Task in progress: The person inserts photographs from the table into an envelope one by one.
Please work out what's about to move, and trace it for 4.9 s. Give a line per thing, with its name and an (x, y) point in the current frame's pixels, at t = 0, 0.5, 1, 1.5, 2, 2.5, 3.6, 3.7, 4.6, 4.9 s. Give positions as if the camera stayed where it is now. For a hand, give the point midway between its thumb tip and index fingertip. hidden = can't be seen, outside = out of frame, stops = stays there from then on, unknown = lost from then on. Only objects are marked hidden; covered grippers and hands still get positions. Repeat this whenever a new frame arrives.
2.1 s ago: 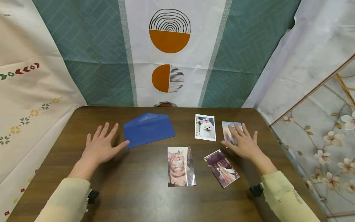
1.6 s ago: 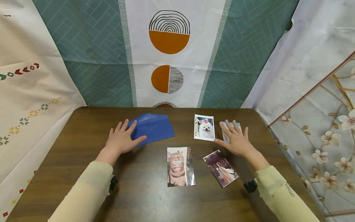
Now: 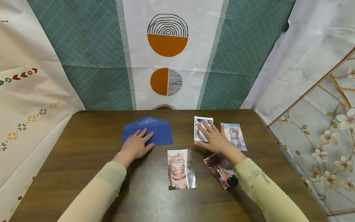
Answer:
blue envelope: (149, 132) (147, 134) (144, 135) (144, 135) (144, 135) (142, 136) stops
left hand: (151, 139) (146, 143) (148, 135) (149, 137) (145, 139) (142, 140) unknown
right hand: (195, 134) (193, 134) (190, 134) (189, 139) (186, 149) (184, 152) (183, 151) (184, 150) (182, 154) (182, 155)

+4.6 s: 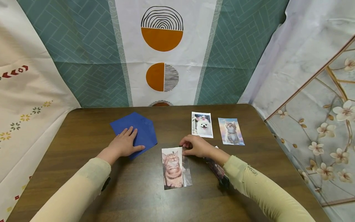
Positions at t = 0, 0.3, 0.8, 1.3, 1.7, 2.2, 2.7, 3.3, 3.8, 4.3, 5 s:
orange cat photo: (176, 168) (176, 168) (178, 169) (178, 162) (177, 156) stops
right hand: (179, 150) (180, 152) (181, 149) (184, 143) (185, 140) stops

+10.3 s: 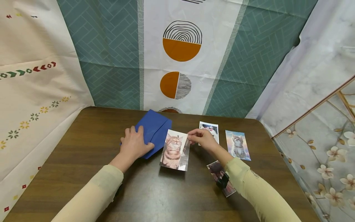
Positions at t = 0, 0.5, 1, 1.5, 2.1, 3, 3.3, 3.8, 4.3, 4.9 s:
blue envelope: (153, 131) (153, 128) (154, 127) (155, 127) (156, 127) (159, 124) stops
orange cat photo: (175, 150) (170, 146) (167, 141) (166, 141) (168, 140) (169, 139) (169, 137) (171, 135) stops
left hand: (144, 136) (147, 135) (148, 137) (149, 139) (151, 138) (156, 131) stops
right hand: (186, 137) (179, 131) (175, 127) stops

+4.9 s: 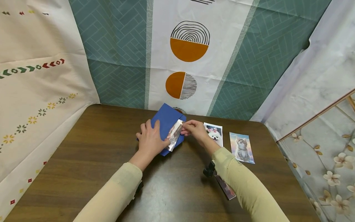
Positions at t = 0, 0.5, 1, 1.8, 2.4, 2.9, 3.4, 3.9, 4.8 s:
right hand: (181, 126) (181, 125) (180, 124) (179, 122) (178, 122) (177, 122) (190, 120) (205, 118) (222, 123)

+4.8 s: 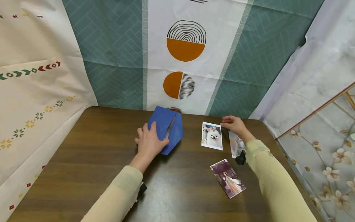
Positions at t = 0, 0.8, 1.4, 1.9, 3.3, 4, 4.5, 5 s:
white dog photo: (212, 136) (212, 136) (212, 136) (215, 135) (213, 134) (201, 131) (190, 139) (186, 141)
right hand: (221, 122) (220, 122) (219, 124) (218, 125) (216, 124) (208, 118) (194, 123) (190, 127)

